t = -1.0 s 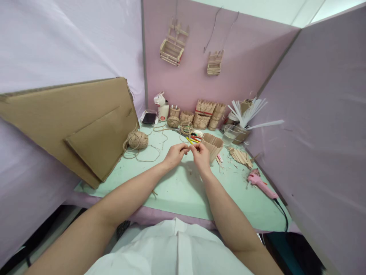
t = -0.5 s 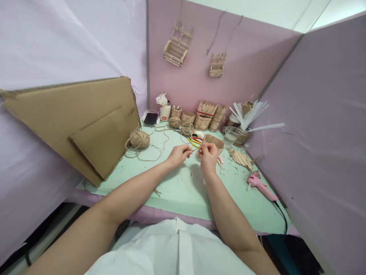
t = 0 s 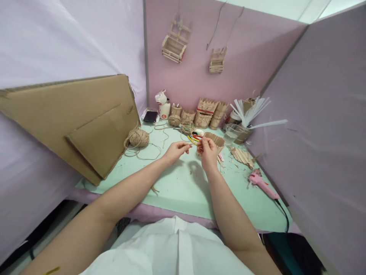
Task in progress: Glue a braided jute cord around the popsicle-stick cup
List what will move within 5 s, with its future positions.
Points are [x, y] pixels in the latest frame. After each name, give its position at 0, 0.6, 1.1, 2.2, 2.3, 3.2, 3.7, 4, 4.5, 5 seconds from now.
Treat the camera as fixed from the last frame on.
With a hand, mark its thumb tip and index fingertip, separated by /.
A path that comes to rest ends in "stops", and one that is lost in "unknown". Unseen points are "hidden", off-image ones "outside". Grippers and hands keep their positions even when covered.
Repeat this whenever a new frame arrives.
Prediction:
braided jute cord: [192, 146] [191, 148] [196, 154] [190, 146] [190, 146] [189, 147] [190, 145] stops
left hand: [191, 146]/[192, 148] [191, 150]/[192, 151] [197, 157]/[196, 159] [191, 147]/[191, 150] stops
right hand: [203, 137]/[201, 142] [192, 143]/[192, 146] [200, 138]/[198, 145] [192, 143]/[193, 146] stops

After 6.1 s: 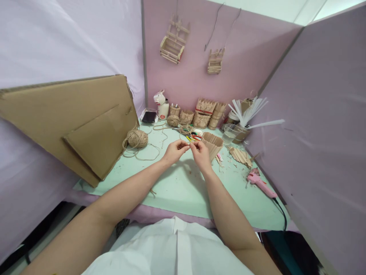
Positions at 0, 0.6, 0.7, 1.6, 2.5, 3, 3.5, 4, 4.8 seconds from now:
braided jute cord: [189, 145] [189, 145] [189, 145] [188, 145] [180, 160] [188, 146] [186, 149] [190, 151] [177, 165]
right hand: [191, 143]/[190, 146] [190, 144]/[188, 145] [190, 144]/[187, 145] [190, 144]/[189, 145] [189, 145]/[188, 146] [189, 144]/[190, 147] [188, 145]/[193, 149] [197, 139]/[195, 144] [190, 143]/[188, 146]

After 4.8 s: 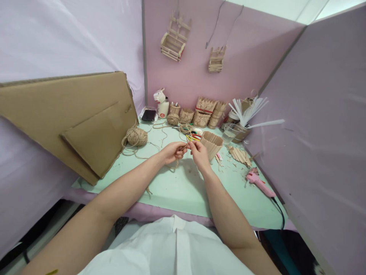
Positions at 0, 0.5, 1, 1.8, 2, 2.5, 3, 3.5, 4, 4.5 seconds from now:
braided jute cord: [177, 164] [178, 165] [178, 161] [189, 144] [189, 144] [189, 144] [189, 144] [187, 144] [177, 163] [177, 160]

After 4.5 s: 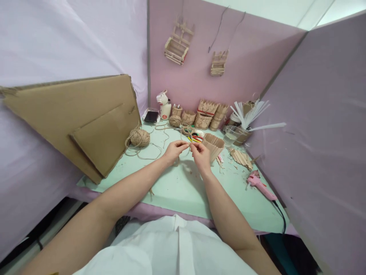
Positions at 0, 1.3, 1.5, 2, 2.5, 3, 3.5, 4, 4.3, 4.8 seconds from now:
braided jute cord: [178, 160] [193, 146] [194, 148] [195, 150] [179, 160] [180, 161] [184, 148] [180, 142] [190, 144] [214, 135]
left hand: [190, 145]/[189, 145] [192, 149]/[190, 155] [193, 150]/[191, 156] [194, 152]/[193, 156] [192, 145]/[195, 149] [193, 146]/[193, 148] [186, 140]/[186, 137] [168, 131]/[167, 128] [171, 131]/[171, 129] [182, 123]/[181, 121]
right hand: [191, 144]/[190, 145] [195, 144]/[195, 147] [199, 143]/[199, 147] [203, 140]/[203, 144] [200, 139]/[200, 144] [198, 139]/[190, 146] [177, 154]/[180, 145] [189, 149]/[186, 154] [209, 154]/[206, 155] [243, 144]/[243, 149]

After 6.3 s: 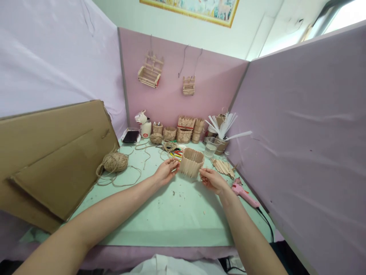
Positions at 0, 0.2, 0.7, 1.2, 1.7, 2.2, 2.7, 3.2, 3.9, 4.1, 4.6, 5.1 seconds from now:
braided jute cord: [192, 161] [191, 164] [192, 168] [191, 169] [191, 168] [191, 169] [191, 168] [206, 156] [164, 202] [166, 205] stops
left hand: [179, 162]/[177, 160] [183, 167]/[183, 163] [187, 166]/[184, 165] [187, 167]/[186, 166] [188, 166]/[187, 166] [188, 167]/[188, 166] [188, 166]/[188, 166] [175, 152]/[175, 153] [167, 154]/[165, 158] [171, 158]/[169, 163] [174, 164]/[173, 164] [175, 167]/[177, 168]
right hand: [198, 170]/[202, 174] [194, 167]/[197, 170] [195, 167]/[197, 169] [193, 167]/[196, 171] [194, 166]/[195, 169] [193, 166]/[193, 170] [193, 167]/[195, 171] [208, 149]/[209, 152] [168, 160]/[171, 157] [171, 163]/[172, 162] [176, 160]/[176, 163] [175, 161]/[173, 162]

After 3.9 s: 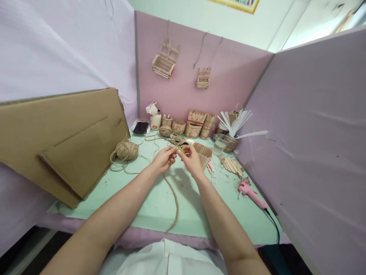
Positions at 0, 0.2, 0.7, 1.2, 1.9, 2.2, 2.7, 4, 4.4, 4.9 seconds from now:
left hand: [178, 147]/[176, 150] [181, 151]/[179, 155] [185, 157]/[183, 157] [185, 160]/[187, 161] [189, 168]/[188, 169] [186, 157]/[185, 159] [184, 159]/[184, 163] [186, 157]/[185, 156] [184, 154]/[184, 154] [185, 156]/[184, 158]
right hand: [178, 152]/[182, 149] [181, 155]/[182, 154] [187, 153]/[187, 156] stops

